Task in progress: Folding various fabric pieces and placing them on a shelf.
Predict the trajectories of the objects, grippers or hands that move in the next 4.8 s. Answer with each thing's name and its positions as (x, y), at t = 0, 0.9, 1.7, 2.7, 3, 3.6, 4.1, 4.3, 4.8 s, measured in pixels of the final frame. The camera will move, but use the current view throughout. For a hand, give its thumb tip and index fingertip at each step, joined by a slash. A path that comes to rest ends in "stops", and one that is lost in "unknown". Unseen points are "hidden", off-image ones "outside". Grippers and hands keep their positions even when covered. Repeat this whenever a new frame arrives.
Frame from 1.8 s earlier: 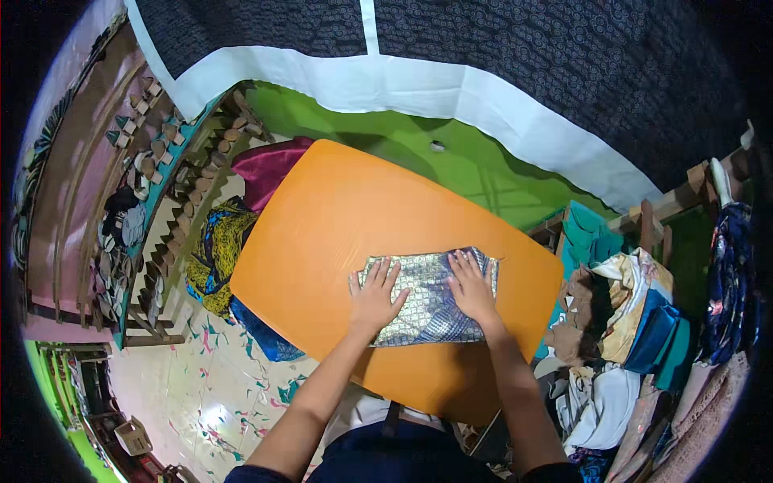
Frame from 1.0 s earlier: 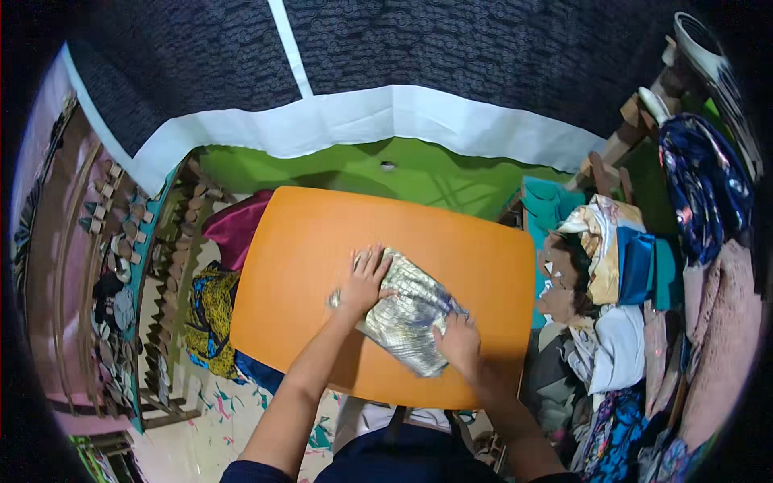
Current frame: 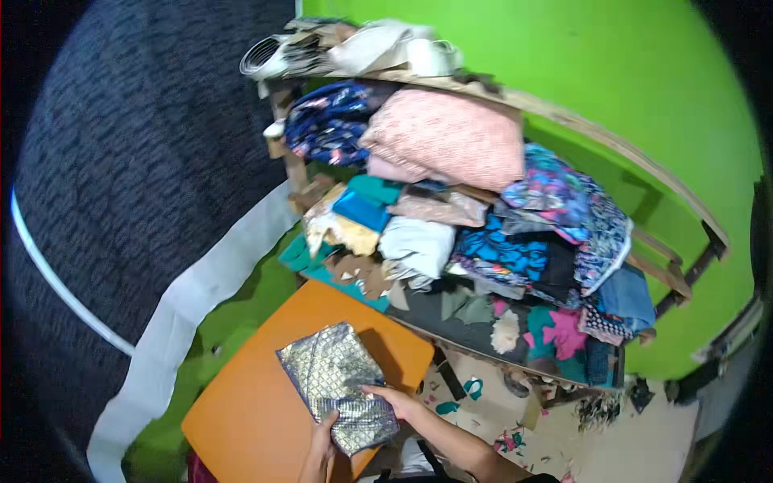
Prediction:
silver metallic folded fabric: (338, 383) (592, 237) (565, 183) (558, 184) stops
left hand: (339, 413)/(336, 402) (581, 226)/(555, 196) (561, 166)/(553, 143) (412, 328)/(397, 312) (333, 453)/(316, 449) outside outside outside outside
right hand: (367, 386)/(361, 389) (621, 248)/(628, 234) (578, 170)/(582, 153) (435, 310)/(433, 283) (336, 446)/(317, 434) outside outside outside outside

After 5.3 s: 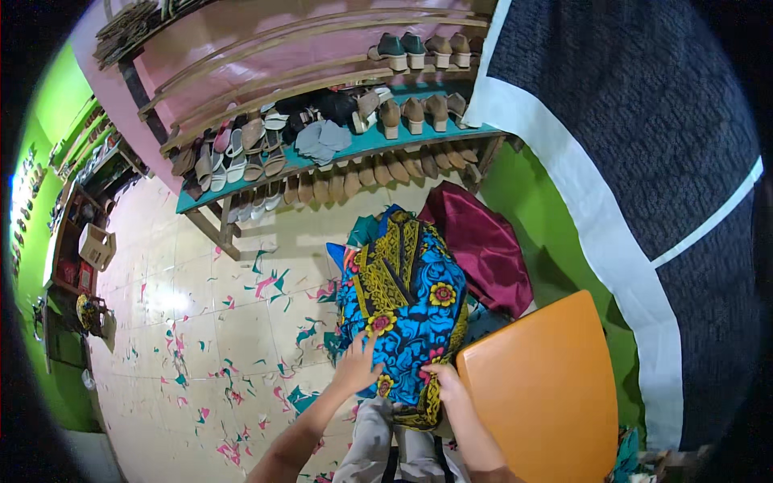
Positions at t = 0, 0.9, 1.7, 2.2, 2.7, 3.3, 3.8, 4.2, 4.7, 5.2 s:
blue floral fabric with yellow-black border: (405, 308) (410, 358) outside outside outside outside outside outside (570, 474) (581, 438)
left hand: (382, 365)/(371, 332) (345, 372)/(350, 353) (354, 474)/(354, 462) (337, 453)/(337, 444) outside/(432, 480) outside (400, 460)/(427, 447) (424, 413)/(457, 409) (611, 379)/(630, 364) (609, 356)/(627, 339)
right hand: (420, 367)/(421, 358) (435, 440)/(431, 416) outside outside outside outside outside unknown

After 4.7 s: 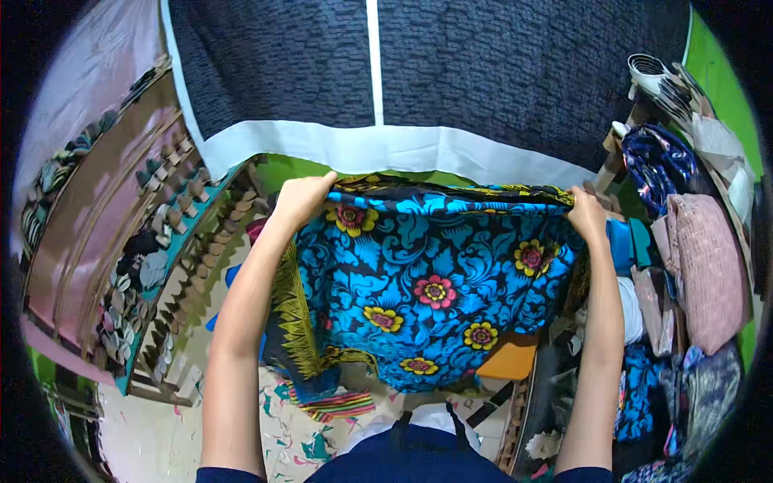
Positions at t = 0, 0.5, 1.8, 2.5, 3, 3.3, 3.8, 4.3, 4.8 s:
blue floral fabric with yellow-black border: (425, 280) (439, 260) (416, 279) (403, 276) (411, 274) (413, 284) (399, 339) (355, 378) (269, 427)
left hand: (333, 204)/(326, 185) (387, 199)/(383, 177) (333, 276)/(315, 266) (301, 244)/(303, 244) (305, 248)/(308, 251) (287, 274)/(292, 274) (271, 373)/(267, 362) (239, 412)/(234, 392) (154, 383)/(152, 376)
right hand: (568, 209)/(568, 193) (527, 212)/(532, 190) (495, 318)/(513, 320) (536, 311)/(529, 303) (523, 318)/(517, 309) (512, 333)/(505, 334) (521, 375)/(534, 348) (471, 407)/(473, 397) (375, 464)/(380, 450)

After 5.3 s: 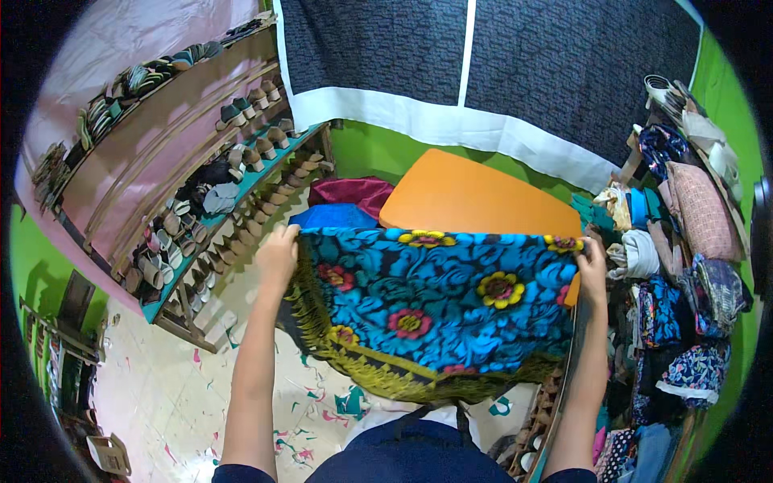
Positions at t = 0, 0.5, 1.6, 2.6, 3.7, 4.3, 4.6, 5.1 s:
blue floral fabric with yellow-black border: (429, 308) (508, 225) (493, 228) (492, 219) (490, 221) (533, 206) (532, 231) (535, 229)
left hand: (291, 241)/(292, 231) (407, 177)/(404, 174) (435, 211)/(427, 197) (418, 182)/(418, 182) (410, 195)/(401, 190) (513, 146)/(500, 135) (534, 217)/(526, 206) (528, 260)/(520, 243)
right hand: (579, 253)/(579, 240) (617, 180)/(619, 168) (520, 213)/(522, 201) (440, 189)/(437, 181) (422, 255)/(417, 237) (556, 204)/(543, 200) (575, 235)/(565, 240) (555, 239)/(557, 225)

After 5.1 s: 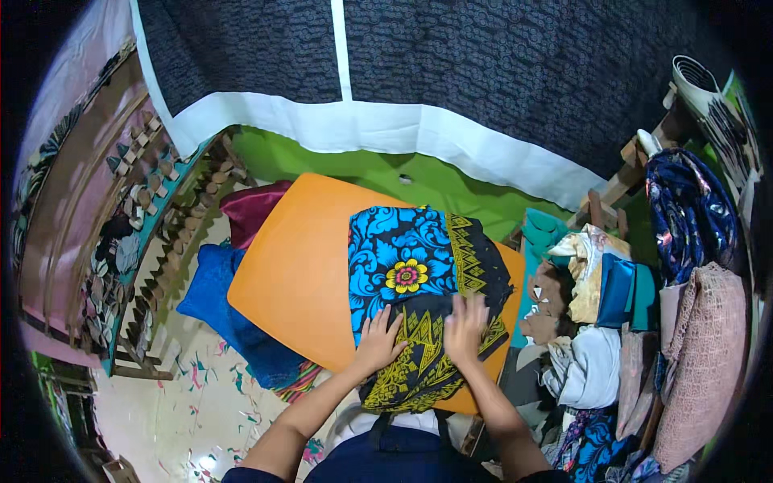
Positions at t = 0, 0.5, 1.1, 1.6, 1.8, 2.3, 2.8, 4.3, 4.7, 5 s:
blue floral fabric with yellow-black border: (423, 299) (420, 306) (419, 318) (425, 309) (423, 307) (420, 307) (402, 315) (388, 331) (385, 329) (398, 325)
left hand: (406, 343)/(398, 316) (405, 372)/(388, 338) (422, 401)/(429, 380) (430, 399)/(436, 380) (419, 422)/(428, 407) (375, 385)/(373, 377) (332, 390)/(333, 381) (348, 400)/(343, 387) (337, 405)/(331, 396) (345, 384)/(333, 366)
right hand: (450, 319)/(459, 299) (415, 355)/(444, 329) (465, 362)/(476, 348) (454, 331)/(450, 314) (483, 365)/(486, 363) (373, 357)/(360, 356) (350, 334)/(346, 333) (353, 333)/(349, 332) (361, 325)/(360, 305) (400, 375)/(407, 356)

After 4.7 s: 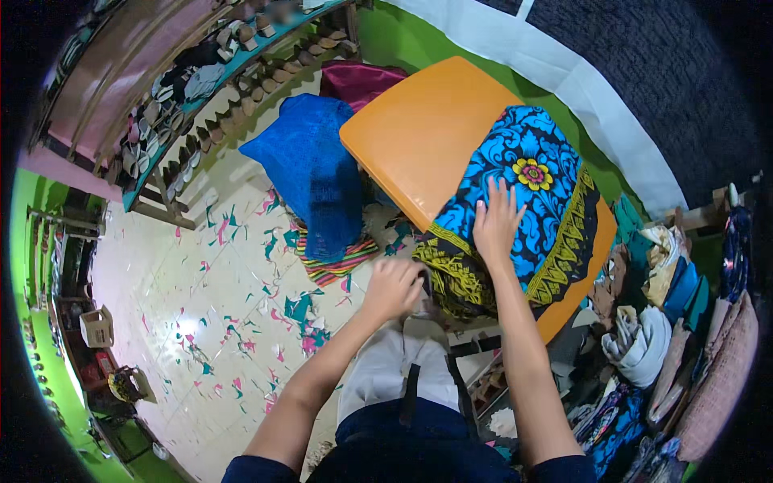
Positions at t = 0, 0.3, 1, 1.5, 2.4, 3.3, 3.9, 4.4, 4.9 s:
blue floral fabric with yellow-black border: (513, 215) (518, 220) (519, 224) (508, 246) (527, 206) (513, 210) (512, 212) (515, 198) (497, 206)
left hand: (423, 283)/(422, 271) (444, 261)/(440, 236) (431, 260)/(429, 252) (413, 281)/(415, 285) (502, 187)/(492, 175) (499, 220)/(499, 189) (486, 198)/(501, 182) (469, 219)/(494, 206) (453, 278)/(486, 270)
right hand: (483, 205)/(492, 184) (487, 278)/(502, 261) (478, 323)/(496, 293) (520, 326)/(509, 307) (560, 185)/(565, 174) (513, 207)/(520, 186) (519, 229)/(533, 224) (569, 241)/(569, 224) (550, 274)/(529, 263)

